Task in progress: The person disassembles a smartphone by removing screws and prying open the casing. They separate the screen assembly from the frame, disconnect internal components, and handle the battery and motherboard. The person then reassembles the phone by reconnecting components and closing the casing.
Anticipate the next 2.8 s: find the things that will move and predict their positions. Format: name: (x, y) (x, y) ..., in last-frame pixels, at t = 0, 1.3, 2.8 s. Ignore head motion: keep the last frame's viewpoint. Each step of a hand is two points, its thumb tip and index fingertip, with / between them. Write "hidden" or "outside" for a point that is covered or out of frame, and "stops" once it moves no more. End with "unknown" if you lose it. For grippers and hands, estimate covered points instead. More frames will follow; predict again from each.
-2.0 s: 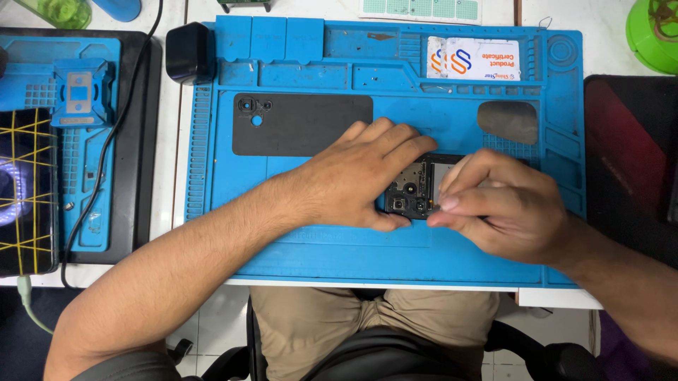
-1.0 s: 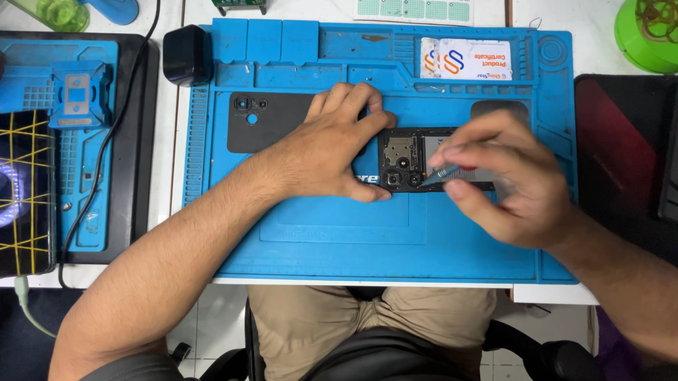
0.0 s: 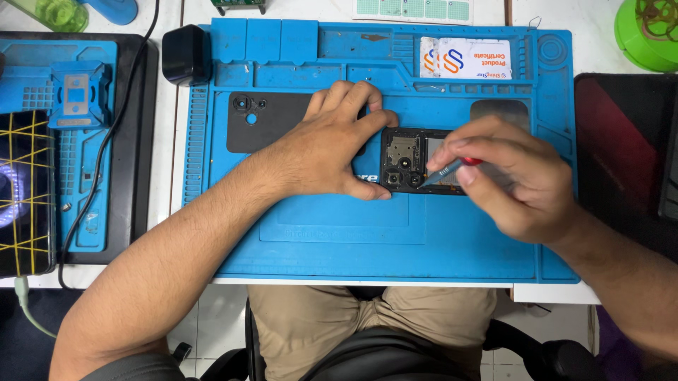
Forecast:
silver screwdriver with red cap: (446, 171) (547, 70) (580, 112)
left hand: (381, 205)/(393, 124) (414, 191)/(419, 180) (292, 149)/(303, 139)
right hand: (452, 180)/(448, 155) (532, 76)/(584, 3) (444, 207)/(439, 123)

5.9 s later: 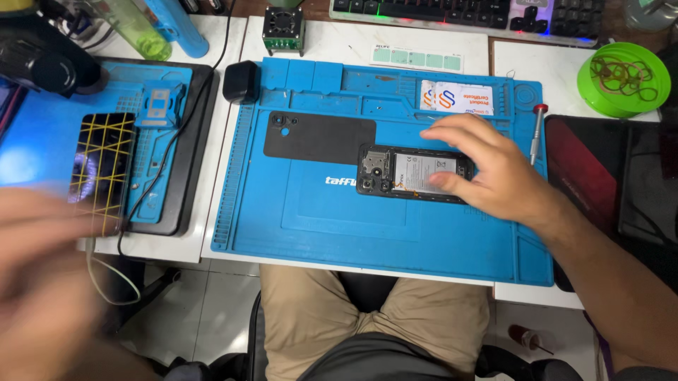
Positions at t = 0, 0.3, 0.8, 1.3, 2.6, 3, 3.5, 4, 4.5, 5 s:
black smartphone with cracked screen: (415, 174) (420, 176) (419, 173) (409, 172) (383, 183) (393, 164) stops
thin clear plastic pry sheet: hidden hidden (446, 145) (458, 159) hidden hidden hidden (424, 158) (415, 164) (418, 170)
left hand: (101, 225)/(93, 197) (402, 191)/(436, 155) (403, 205)/(436, 144) (376, 161)/(379, 112) (391, 134)/(383, 113) (404, 150)/(410, 140) (419, 168)/(412, 161) (400, 150)/(401, 123) (390, 141)/(399, 124) (406, 157)/(400, 125)
right hand: (428, 183)/(426, 137) (435, 180)/(427, 150) (440, 157)/(430, 140) (440, 156)/(435, 161) (448, 162)/(433, 171) (436, 173)/(425, 174) (462, 145)/(426, 162) (442, 167)/(432, 165) (430, 171)/(422, 169) (429, 173)/(419, 167)

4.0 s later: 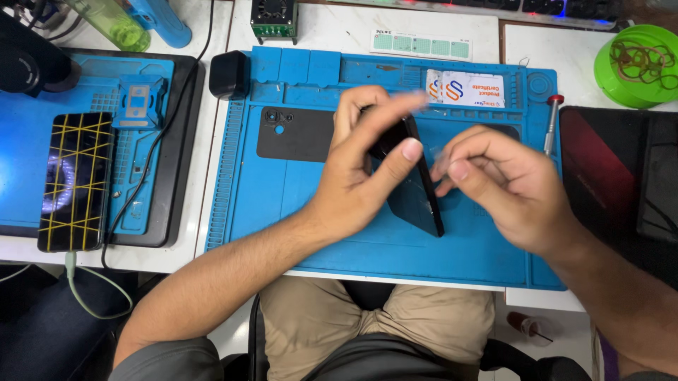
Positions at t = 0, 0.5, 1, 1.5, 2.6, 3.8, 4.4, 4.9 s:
black smartphone with cracked screen: (405, 173) (404, 173) (401, 172) (401, 172) (403, 173) (406, 178) (424, 180) (457, 135)
thin clear plastic pry sheet: (439, 161) (427, 165) (430, 171) (428, 172) (428, 174) hidden hidden hidden
left hand: (415, 157)/(416, 125) (404, 145)/(413, 124) (420, 161)/(414, 126) (419, 157)/(414, 130) (420, 166)/(412, 124) (395, 139)/(394, 123) (398, 130)/(417, 105) (410, 155)/(396, 92)
right hand: (459, 172)/(447, 169) (444, 174)/(434, 171) (442, 175)/(431, 168) (442, 177)/(429, 172) (438, 179)/(426, 168) (406, 216)/(431, 131) (446, 161)/(410, 117) (508, 117)/(431, 110)

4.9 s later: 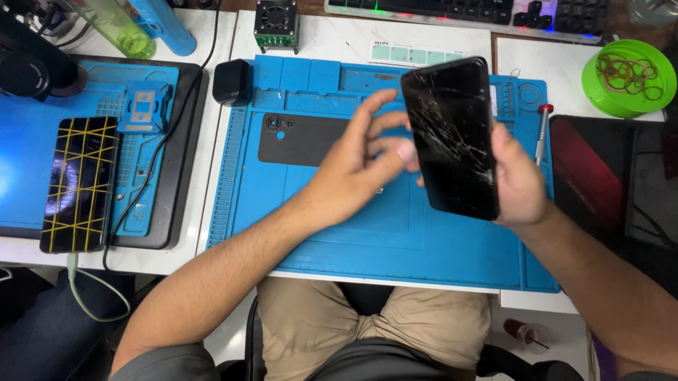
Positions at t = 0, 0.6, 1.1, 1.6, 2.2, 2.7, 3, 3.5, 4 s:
black smartphone with cracked screen: (451, 139) (409, 120) (417, 128) (424, 153) (418, 144) (441, 152) (445, 144) (443, 137) (468, 171)
metal SIM ejector pin: (515, 72) (515, 72) (515, 72) (521, 69) (491, 109) (471, 116) (423, 164) hidden hidden
left hand: (407, 157)/(393, 97) (375, 127)/(366, 105) (378, 115)/(367, 95) (399, 138)/(379, 129) (379, 115)/(376, 112) (406, 191)/(418, 139) (412, 169)/(431, 159) (419, 168)/(412, 176) (399, 133)/(417, 120)
right hand: (499, 121)/(427, 115) (478, 138)/(491, 105) (520, 137)/(541, 91) (519, 78)/(523, 64) (505, 104)/(504, 88) (481, 114)/(486, 104) (431, 174)/(437, 164) (458, 139)/(489, 81) (483, 154)/(476, 115)

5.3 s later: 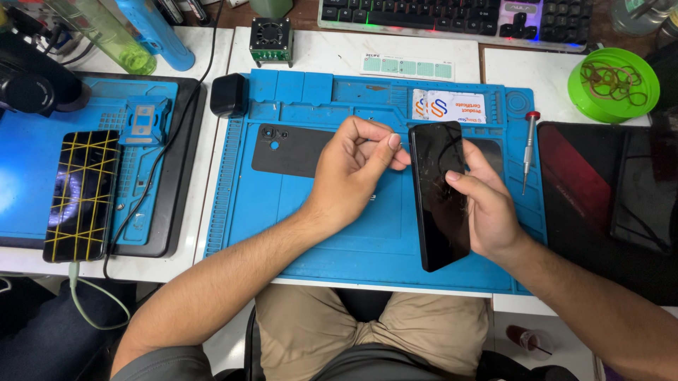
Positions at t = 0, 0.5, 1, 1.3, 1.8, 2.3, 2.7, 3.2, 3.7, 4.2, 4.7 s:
black smartphone with cracked screen: (441, 195) (437, 192) (443, 196) (442, 194) (448, 199) (446, 191) (440, 182) (441, 177) (448, 173) (450, 173) (441, 174)
metal SIM ejector pin: (404, 149) (398, 143) (407, 148) (405, 148) (418, 164) (415, 161) (408, 148) hidden hidden hidden (283, 105)
left hand: (392, 141)/(388, 139) (387, 136)/(381, 136) (393, 144)/(388, 142) (394, 146)/(387, 143) (406, 168)/(401, 163) (406, 166)/(400, 162) (398, 146)/(393, 148) (391, 132)/(385, 136) (348, 100)/(345, 96) (327, 123)/(326, 122) (401, 140)/(404, 123)
right hand: (453, 176)/(437, 138) (449, 183)/(467, 122) (454, 180)/(453, 122) (454, 180)/(456, 121) (462, 180)/(453, 124) (459, 180)/(469, 118) (446, 175)/(483, 118) (449, 166)/(479, 113) (456, 157)/(476, 112) (457, 159)/(480, 111) (445, 162)/(470, 109)

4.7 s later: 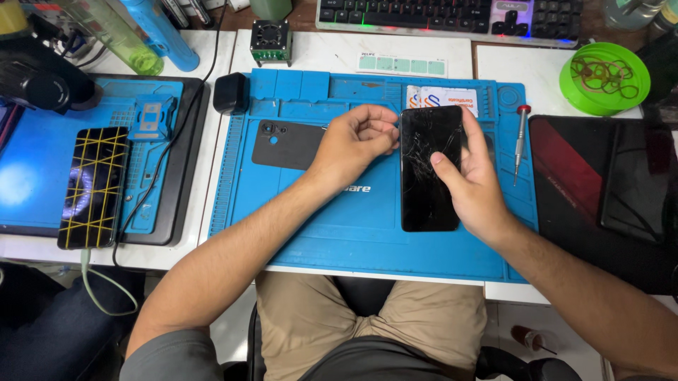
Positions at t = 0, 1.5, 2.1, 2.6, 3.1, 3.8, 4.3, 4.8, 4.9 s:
black smartphone with cracked screen: (431, 168) (435, 167) (442, 162) (448, 157) (448, 157) (447, 157) (441, 163) (431, 190) (424, 186)
small SIM card tray: hidden (402, 128) (384, 117) (378, 112) (373, 107) (373, 107) (366, 108) stops
left hand: (392, 137)/(395, 121) (396, 123)/(406, 123) (379, 113)/(384, 111) (376, 107)/(376, 100) (374, 109)/(374, 103) (371, 107)/(373, 104) (323, 129)/(324, 119) (323, 124)/(324, 115) (325, 121)/(326, 109)
right hand: (434, 157)/(458, 105) (437, 148)/(463, 98) (449, 147)/(474, 101) (454, 143)/(480, 96) (455, 143)/(479, 98) (455, 143)/(477, 98) (447, 150)/(467, 103) (426, 176)/(436, 130) (427, 171)/(441, 125)

